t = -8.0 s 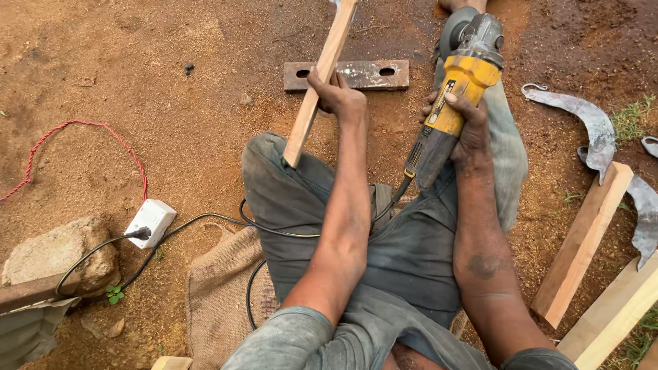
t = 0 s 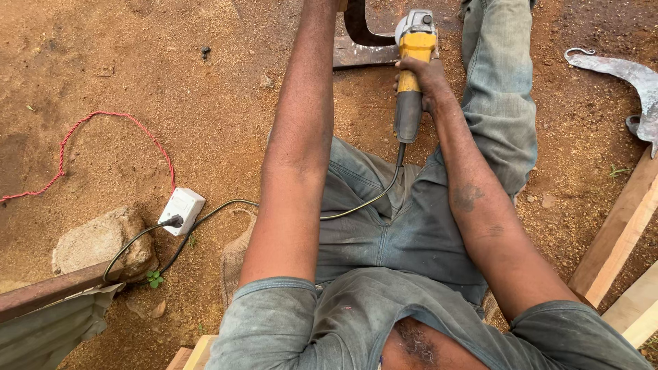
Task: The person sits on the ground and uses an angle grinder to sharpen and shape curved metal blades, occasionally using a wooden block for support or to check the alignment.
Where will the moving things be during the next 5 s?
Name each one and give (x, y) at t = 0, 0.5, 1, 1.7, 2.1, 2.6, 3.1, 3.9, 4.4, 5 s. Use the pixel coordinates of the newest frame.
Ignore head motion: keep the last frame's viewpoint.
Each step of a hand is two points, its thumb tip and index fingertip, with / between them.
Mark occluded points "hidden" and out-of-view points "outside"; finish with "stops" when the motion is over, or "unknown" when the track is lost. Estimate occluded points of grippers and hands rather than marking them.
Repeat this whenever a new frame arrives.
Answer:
yellow angle grinder: (414, 60) (395, 91) (460, 45) (482, 85) (460, 89) (417, 99) (412, 91) (418, 82) (406, 79) (415, 81)
curved metal blade mounted in a wooden block: hidden (340, 48) outside (321, 110) (317, 107) (309, 116) (302, 107) stops
right hand: (399, 66)/(406, 63) (385, 91)/(385, 89) (450, 45)/(445, 46) (476, 80)/(467, 71) (448, 92)/(446, 77) (402, 105)/(407, 102) (393, 97)/(401, 94) (399, 89)/(405, 88) stops

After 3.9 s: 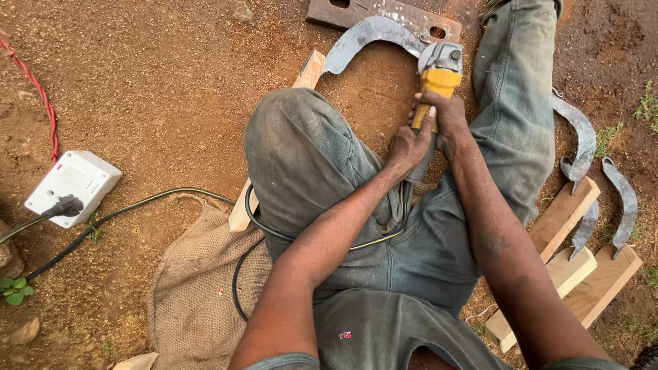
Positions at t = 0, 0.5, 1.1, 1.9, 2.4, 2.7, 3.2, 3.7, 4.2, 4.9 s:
yellow angle grinder: (434, 92) (426, 86) (435, 91) (443, 93) (434, 90) (434, 82) (435, 80) (429, 76) (411, 73) (405, 73)
left hand: (430, 115)/(421, 145) (427, 113)/(418, 143) (427, 115)/(419, 145) (437, 114)/(426, 142) (430, 115)/(426, 141) (428, 107)/(424, 134) (430, 105)/(428, 133) (430, 98)/(430, 130) (417, 100)/(423, 122) (409, 100)/(417, 127)
right hand: (420, 96)/(420, 93) (413, 93)/(413, 91) (418, 94)/(418, 92) (428, 94)/(428, 92) (420, 95)/(419, 91) (418, 92)/(419, 88) (418, 86)/(420, 82) (412, 84)/(415, 78) (397, 85)/(400, 76) (390, 91)/(395, 78)

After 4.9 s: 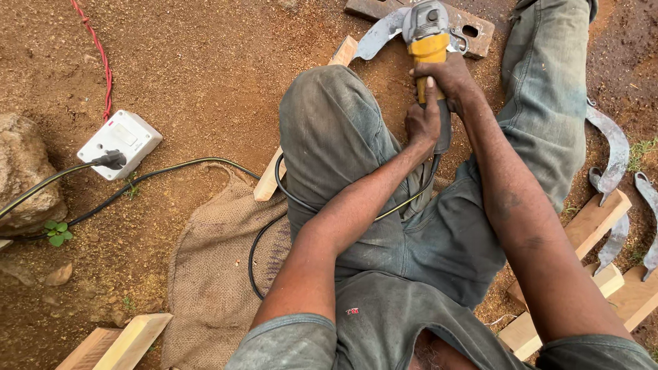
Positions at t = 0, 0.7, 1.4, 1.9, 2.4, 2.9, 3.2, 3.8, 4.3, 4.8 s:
yellow angle grinder: (430, 60) (422, 63) (420, 62) (414, 65) (400, 78) (419, 67) (436, 69) (445, 71) (441, 70) (447, 74)
left hand: (433, 85)/(438, 116) (424, 85)/(430, 112) (423, 83)/(425, 107) (423, 89)/(422, 103) (416, 97)/(412, 107) (424, 94)/(418, 113) (435, 97)/(428, 127) (441, 98)/(431, 131) stops
right hand: (414, 75)/(419, 65) (406, 77)/(411, 69) (405, 75)/(407, 66) (400, 82)/(400, 72) (391, 92)/(389, 78) (409, 78)/(408, 72) (425, 77)/(424, 71) (432, 78)/(432, 75) (429, 78)/(429, 70) (434, 82)/(433, 78)

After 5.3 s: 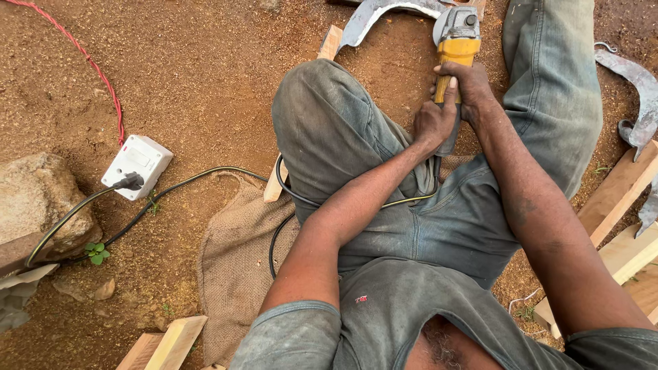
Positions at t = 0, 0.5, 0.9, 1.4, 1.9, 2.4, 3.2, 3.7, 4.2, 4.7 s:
yellow angle grinder: (454, 60) (459, 65) (460, 62) (411, 49) (413, 45) (404, 57) (462, 60) (615, 91) (657, 95) (655, 99)
curved metal blade mounted in a wooden block: (330, 43) (330, 43) (330, 43) (330, 43) (330, 43) (330, 43) (330, 43) (330, 43) (315, 40) (316, 42)
left hand: (453, 86)/(448, 119) (452, 89)/(444, 124) (452, 89)/(443, 120) (419, 73)/(417, 93) (422, 73)/(420, 90) (414, 80)/(404, 86) (451, 80)/(438, 95) (251, 98)/(250, 97) (255, 95)/(265, 97) (276, 86)/(266, 54)
right hand: (439, 70)/(440, 64) (443, 73)/(443, 71) (444, 71)/(445, 68) (401, 60)/(399, 53) (401, 63)/(401, 52) (394, 72)/(394, 59) (453, 60)/(450, 56) (644, 76)/(610, 56) outside outside/(653, 74)

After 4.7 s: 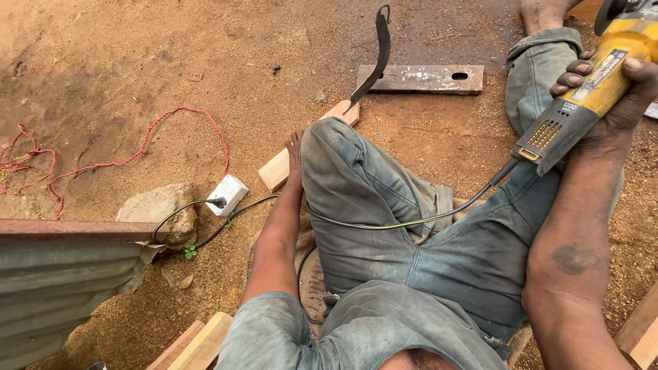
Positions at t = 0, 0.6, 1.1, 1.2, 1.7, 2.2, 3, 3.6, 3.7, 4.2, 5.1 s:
yellow angle grinder: (601, 82) (558, 82) (487, 92) (466, 94) (423, 85) (431, 79) (431, 92) (427, 107) (437, 103) (425, 113) (425, 118)
curved metal blade mounted in a wooden block: (342, 113) (359, 130) (366, 145) (350, 128) stops
left hand: (315, 144)/(307, 124) (318, 136)/(318, 136) (297, 157)/(299, 143) (288, 131)/(285, 122) (430, 99)/(433, 100) (435, 98)/(451, 110) (435, 107)/(448, 120) (433, 116)/(442, 125) (438, 121)/(448, 137) (429, 124)/(442, 139) (426, 134)/(445, 155)
right hand: (629, 68)/(592, 65) (573, 64)/(546, 63) (473, 86)/(474, 79) (451, 95)/(452, 89) (413, 95)/(413, 90) (418, 91)/(424, 86) (419, 101)/(425, 97) (420, 117)/(423, 109) (422, 113)/(427, 110) (415, 123)/(421, 116) (410, 133)/(417, 126)

